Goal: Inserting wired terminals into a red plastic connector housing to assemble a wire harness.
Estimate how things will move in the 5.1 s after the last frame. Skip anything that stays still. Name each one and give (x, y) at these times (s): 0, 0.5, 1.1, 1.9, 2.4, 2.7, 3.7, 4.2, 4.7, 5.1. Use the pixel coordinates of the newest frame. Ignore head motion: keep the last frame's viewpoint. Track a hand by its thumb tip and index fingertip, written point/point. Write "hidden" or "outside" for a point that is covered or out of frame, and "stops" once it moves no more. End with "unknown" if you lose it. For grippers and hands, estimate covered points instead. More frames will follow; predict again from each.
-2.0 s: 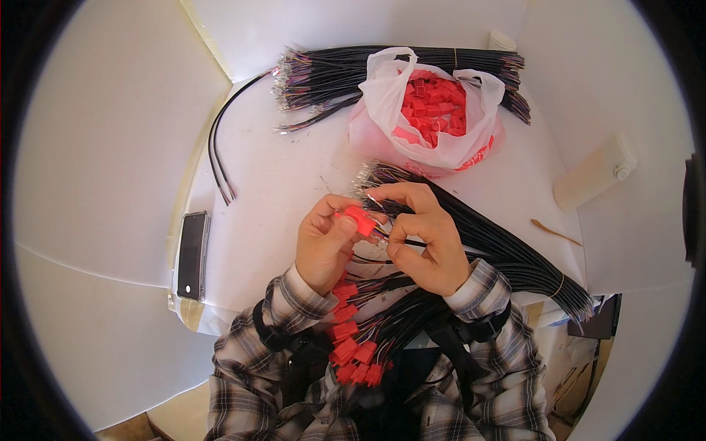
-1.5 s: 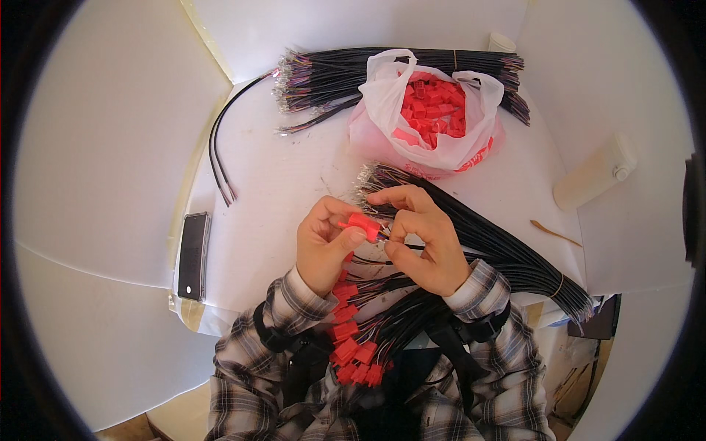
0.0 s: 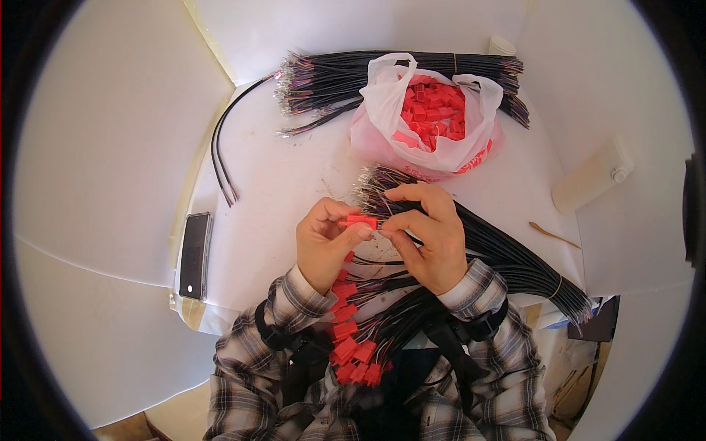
black cable with metal terminals: (413, 238) (412, 232) (406, 232) (407, 244) (404, 248) (404, 250) (398, 244) stops
right hand: (394, 234)/(397, 226) (390, 230)/(397, 217) (388, 226)/(393, 222) (392, 245)/(402, 241) (389, 248)/(398, 243) (390, 247)/(399, 244) (391, 237)/(395, 227) (391, 240)/(395, 230) (386, 234)/(394, 225) (385, 233)/(390, 230)

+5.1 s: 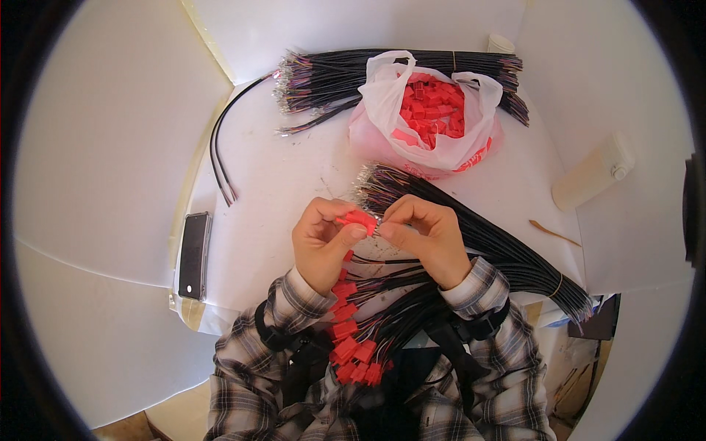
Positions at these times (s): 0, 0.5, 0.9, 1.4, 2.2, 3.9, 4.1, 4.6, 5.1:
black cable with metal terminals: (398, 243) (399, 237) (397, 243) (397, 248) (394, 253) (393, 243) (393, 246) (393, 249) (386, 261)
left hand: (361, 229)/(350, 212) (352, 215)/(347, 201) (356, 222)/(350, 204) (361, 226)/(353, 209) (367, 232)/(354, 215) (354, 222)/(346, 205) (359, 225)/(349, 209) (359, 226)/(355, 210) (355, 218)/(361, 210)
right hand: (385, 232)/(390, 229) (396, 219)/(397, 218) (394, 238)/(401, 235) (393, 238)/(400, 235) (389, 241)/(397, 236) (387, 236)/(394, 226) (388, 234)/(394, 227) (387, 238)/(394, 233) (382, 247)/(386, 244)

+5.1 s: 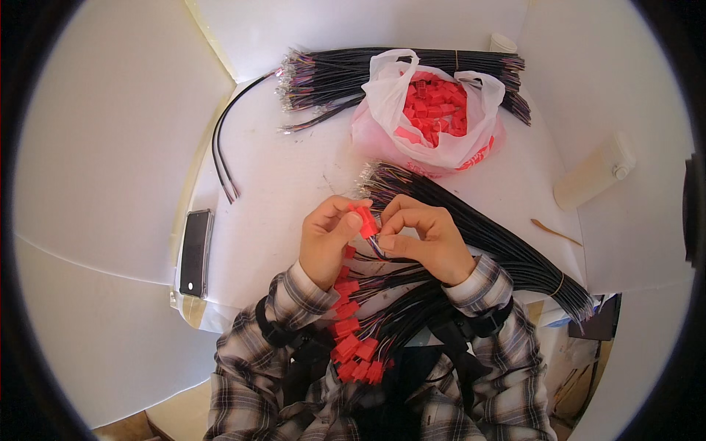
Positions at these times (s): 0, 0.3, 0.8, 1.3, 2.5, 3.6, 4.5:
red plastic connector housing: (365, 220) (362, 219) (362, 218) (358, 215) (357, 210) (342, 261) (342, 261)
black cable with metal terminals: (388, 259) (388, 257) (394, 254) (392, 249) (392, 236) (393, 273) hidden
cream flip-top bottle: (593, 172) (593, 172) (593, 172) (593, 172) (593, 172) (593, 172) (583, 162)
left hand: (358, 216)/(363, 208) (356, 217)/(356, 205) (364, 221)/(357, 207) (357, 214)/(354, 199) (344, 212)/(345, 190) (294, 183)/(309, 189) (327, 199)/(344, 217)
right hand: (385, 245)/(388, 242) (383, 239)/(386, 235) (386, 236)/(391, 231) (383, 234)/(389, 229) (382, 234)/(387, 231) (382, 276)/(386, 270) (559, 168)/(589, 174)

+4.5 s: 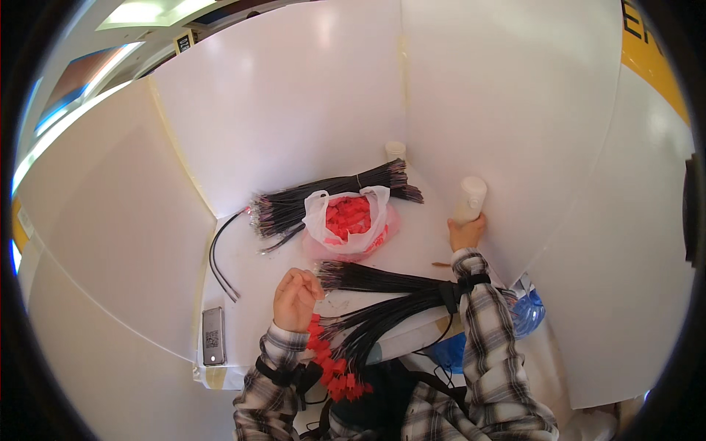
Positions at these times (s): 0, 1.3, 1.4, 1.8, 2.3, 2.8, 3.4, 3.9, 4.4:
cream flip-top bottle: (469, 206) (377, 328) (377, 329) (387, 334) (371, 356) (340, 396) hidden hidden hidden
left hand: (294, 274)/(304, 282) (389, 323)/(389, 288) (391, 328)/(393, 292) (401, 362)/(399, 304) (408, 381)/(416, 341) outside/(393, 433) outside unknown
right hand: (451, 220)/(478, 211) (387, 300)/(381, 269) (381, 306)/(374, 279) (394, 317)/(382, 305) (447, 291)/(371, 289) unknown

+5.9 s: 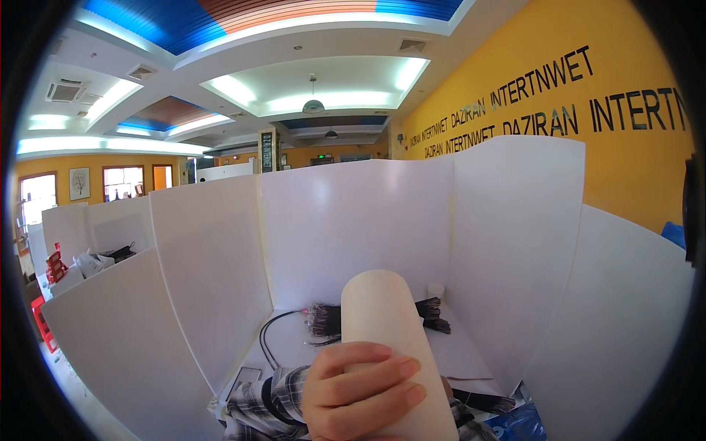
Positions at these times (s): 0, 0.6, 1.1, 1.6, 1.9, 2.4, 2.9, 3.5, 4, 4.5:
cream flip-top bottle: (389, 358) (398, 359) (411, 367) (465, 350) (480, 348) stops
left hand: (401, 422)/(410, 414) (406, 401)/(407, 391) (429, 382)/(412, 350) (387, 350)/(379, 327) (337, 342)/(334, 331) (321, 345)/(322, 338) (319, 351)/(320, 347) (328, 356)/(330, 354) (338, 361)/(340, 359) (345, 367)/(348, 366)
right hand: (421, 387)/(424, 382) (423, 390)/(423, 383) (411, 400)/(417, 363) (454, 360)/(471, 339) (471, 357)/(486, 337) (473, 363)/(486, 342) (477, 380)/(485, 369) (388, 348)/(390, 345) (394, 347)/(393, 341) (391, 339)/(395, 335)

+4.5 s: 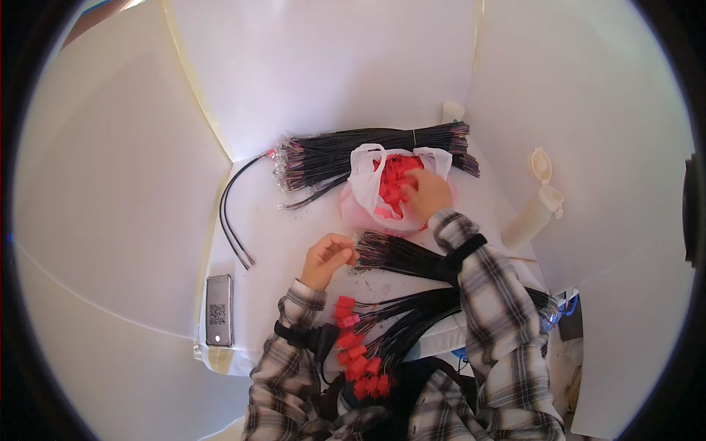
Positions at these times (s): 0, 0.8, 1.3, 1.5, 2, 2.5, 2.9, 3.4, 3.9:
red plastic connector housing: (406, 194) (371, 279) (324, 256) (320, 255) (318, 253) (318, 250) (307, 249) (344, 261) (346, 271)
black cable with metal terminals: hidden hidden hidden hidden hidden (403, 253) (405, 229) (386, 253) (381, 269)
left hand: (347, 251)/(350, 245) (375, 290)/(375, 272) (318, 237)/(325, 247) (316, 235)/(323, 245) (313, 232)/(320, 244) (317, 232)/(319, 229) (303, 232)/(309, 231) (364, 257)/(370, 254) (367, 268)/(365, 262)
right hand: (407, 188)/(411, 180) (381, 282)/(387, 274) (405, 263)/(411, 260) (404, 268)/(410, 259) (410, 255)/(415, 255) (407, 256)/(409, 253) (424, 242)/(424, 240) (398, 260)/(400, 255) (378, 272)/(378, 270)

